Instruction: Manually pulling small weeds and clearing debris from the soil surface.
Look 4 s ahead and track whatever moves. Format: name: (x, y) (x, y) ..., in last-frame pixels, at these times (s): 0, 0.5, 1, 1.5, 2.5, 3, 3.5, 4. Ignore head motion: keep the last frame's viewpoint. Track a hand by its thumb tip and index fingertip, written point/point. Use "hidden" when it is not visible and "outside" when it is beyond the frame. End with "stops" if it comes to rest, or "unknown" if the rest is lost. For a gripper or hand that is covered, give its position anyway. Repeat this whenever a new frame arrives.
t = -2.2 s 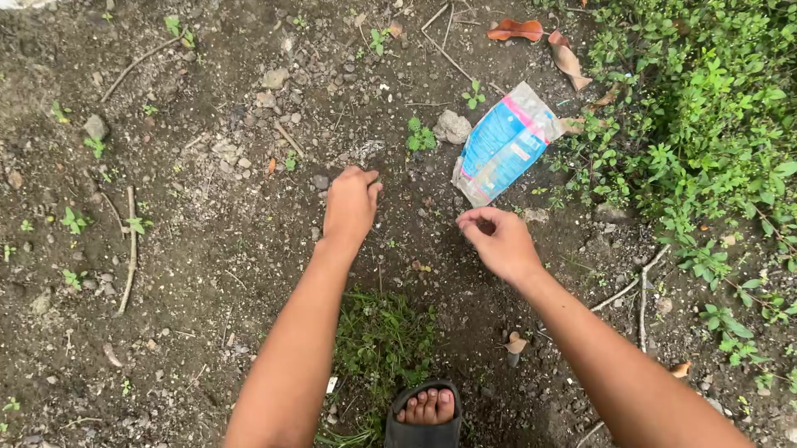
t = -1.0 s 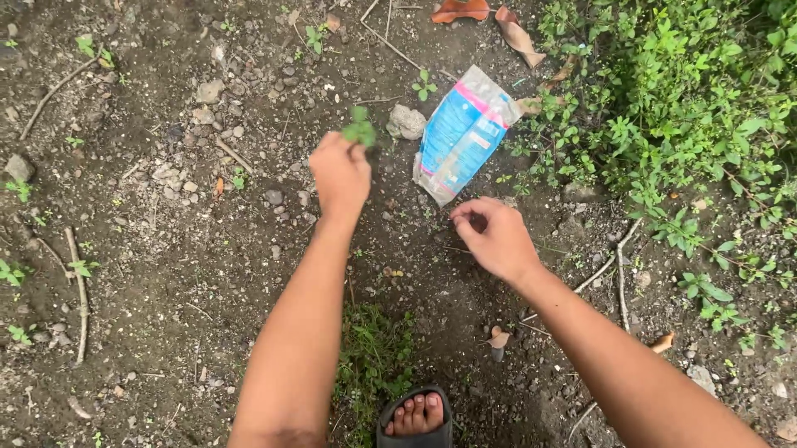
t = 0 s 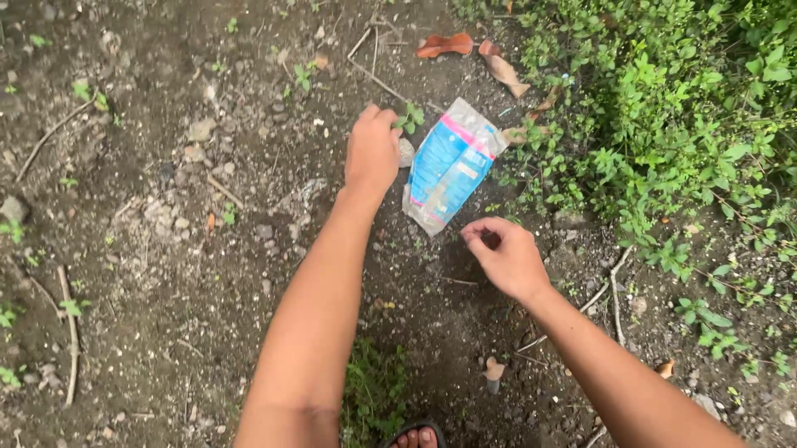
small round-leaved weed: hidden hidden (482, 229) (497, 235) (515, 219) (513, 224) (503, 218) (448, 258)
left hand: (396, 132)/(395, 124) (399, 128)/(410, 123) (462, 232)/(473, 220) (465, 248)/(473, 239) (482, 231)/(495, 216) (487, 229)/(496, 225) (480, 224)/(496, 211) (442, 270)/(446, 263)
right hand: (469, 238)/(467, 232) (481, 235)/(477, 231) (529, 271)/(527, 264) (541, 288)/(540, 278) (559, 299)/(557, 286) (537, 292)/(539, 282) (535, 295)/(535, 285) (506, 284)/(509, 278)

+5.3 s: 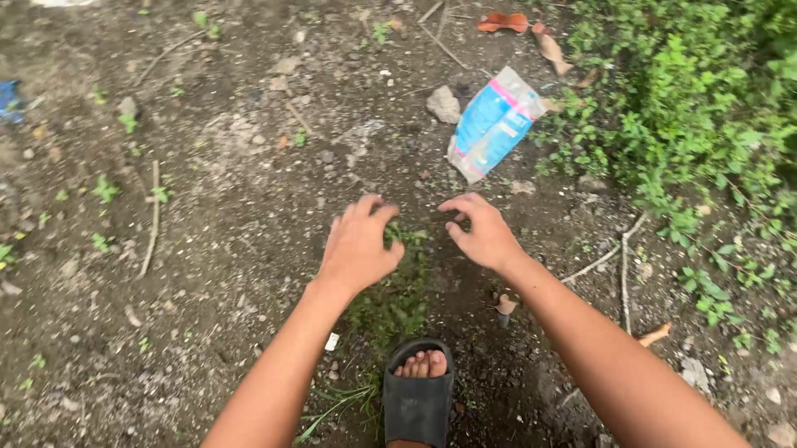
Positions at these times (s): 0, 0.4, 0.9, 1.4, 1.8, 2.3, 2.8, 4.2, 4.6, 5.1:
left hand: (395, 244)/(393, 210) (496, 205)/(496, 200) (535, 248)/(535, 242) (546, 230)/(549, 225) (581, 248)/(590, 244) (584, 275)/(588, 276) (633, 251)/(636, 253) (619, 258)/(625, 256) (628, 259)/(630, 259) (633, 275)/(629, 270)
right hand: (450, 228)/(441, 209) (535, 227)/(537, 217) (591, 262)/(605, 243) (571, 255)/(574, 243) (615, 253)/(618, 250) (676, 297)/(681, 296) outside (703, 309)/(701, 308) (720, 313)/(718, 311) (728, 317)/(725, 315)

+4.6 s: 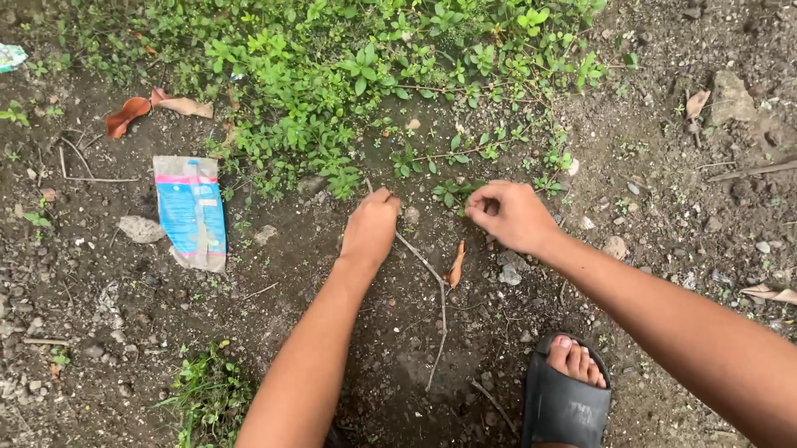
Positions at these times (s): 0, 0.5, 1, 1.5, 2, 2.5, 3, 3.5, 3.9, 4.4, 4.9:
leafy weed sprig: (453, 193) (453, 193) (453, 193) (492, 190) (494, 182) (492, 184) (481, 180) (491, 174) (529, 171) (473, 189) (561, 186)
left hand: (386, 215)/(392, 210) (400, 223)/(399, 219) (412, 222)/(414, 219) (464, 207)/(467, 197) (436, 184)/(438, 178) (451, 207)/(451, 204) (513, 204)/(508, 193) (513, 194)/(517, 188) (491, 176)/(497, 174) (496, 203)/(501, 196) (530, 209)/(530, 211)
right hand: (469, 213)/(472, 207) (478, 210)/(481, 205) (504, 202)/(506, 197) (525, 204)/(528, 200) (540, 202)/(542, 198) (543, 199)/(544, 195) (559, 194)/(561, 190) (561, 189)/(563, 183) (559, 174)/(559, 170) (543, 183)/(541, 176) (559, 185)/(543, 174)

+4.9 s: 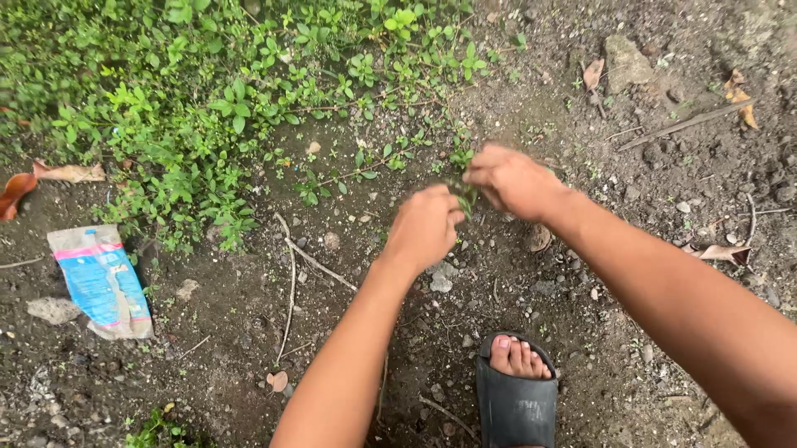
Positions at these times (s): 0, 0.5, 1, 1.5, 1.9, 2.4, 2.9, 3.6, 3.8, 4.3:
pile of pulled weeds: (168, 434) (168, 434) (168, 434) (168, 434) (168, 434) (168, 434) (131, 443) (139, 410) (131, 406) (131, 406)
leafy weed sprig: (462, 197) (417, 211) (296, 296) (60, 429) outside hidden hidden hidden hidden hidden
left hand: (456, 215)/(458, 217) (415, 228)/(407, 221) (298, 324)/(297, 312) outside/(74, 440) outside outside outside outside/(80, 427) outside/(48, 437) (81, 410)/(89, 404)
right hand: (485, 183)/(468, 175) (455, 196)/(452, 187) (342, 265)/(337, 255) (169, 382)/(174, 367) (107, 431)/(105, 423) (122, 435)/(107, 431) (112, 435)/(88, 426) (116, 427)/(93, 417) (127, 404)/(109, 393) (187, 353)/(202, 338)

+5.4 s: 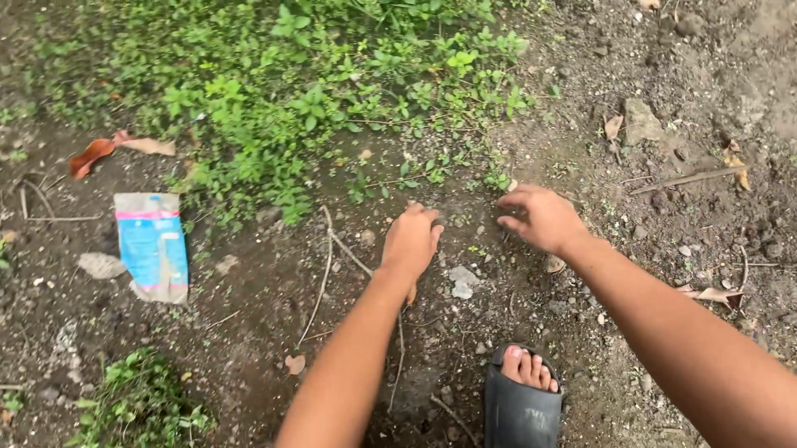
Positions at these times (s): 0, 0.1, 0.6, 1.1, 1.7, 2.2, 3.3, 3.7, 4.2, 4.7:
trailing weed stem with dark leaves: (405, 175) (405, 175) (405, 175) (405, 175) (405, 175) (400, 176) (382, 218) hidden hidden hidden
left hand: (438, 227)/(437, 216) (444, 227)/(442, 218) (448, 217)/(449, 214) (454, 209)/(457, 204) (487, 182)/(482, 178) (453, 163)/(455, 162) (446, 183)/(443, 168) (432, 172)/(432, 169) (428, 176)/(423, 178) (423, 183)/(425, 175)
right hand: (499, 223)/(500, 207) (497, 223)/(497, 208) (501, 212)/(497, 201) (499, 198)/(503, 182) (507, 192)/(508, 167) (501, 182)/(503, 174) (493, 174)/(503, 169) (495, 178)/(503, 176) (506, 181)/(516, 187) (490, 194)/(489, 178)

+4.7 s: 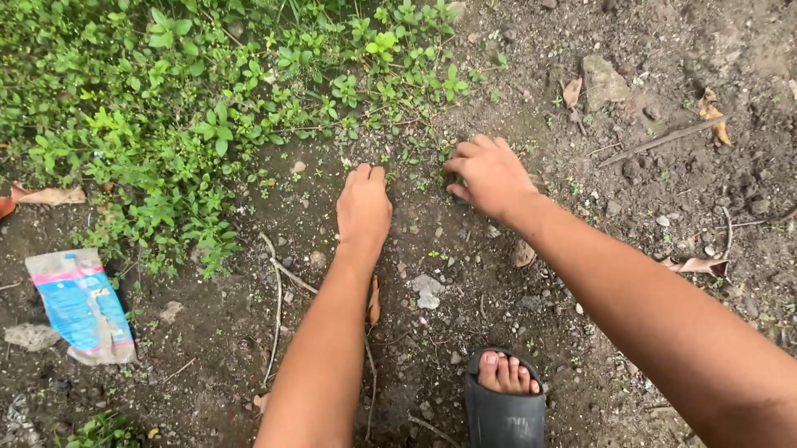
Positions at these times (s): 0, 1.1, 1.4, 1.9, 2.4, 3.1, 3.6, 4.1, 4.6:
left hand: (379, 186)/(381, 177) (412, 172)/(408, 170) (420, 191)/(426, 180) (414, 190)/(418, 177) (418, 172)/(415, 167) (413, 160)/(407, 154) (423, 154)/(415, 138) (411, 153)/(414, 136) (411, 151)/(409, 141)
right hand: (453, 192)/(450, 173) (464, 183)/(462, 179) (462, 187)/(457, 182) (459, 187)/(462, 181) (455, 187)/(460, 178) (476, 140)/(484, 136) (438, 147)/(444, 141) (437, 142)/(443, 138) (433, 138)/(438, 138)

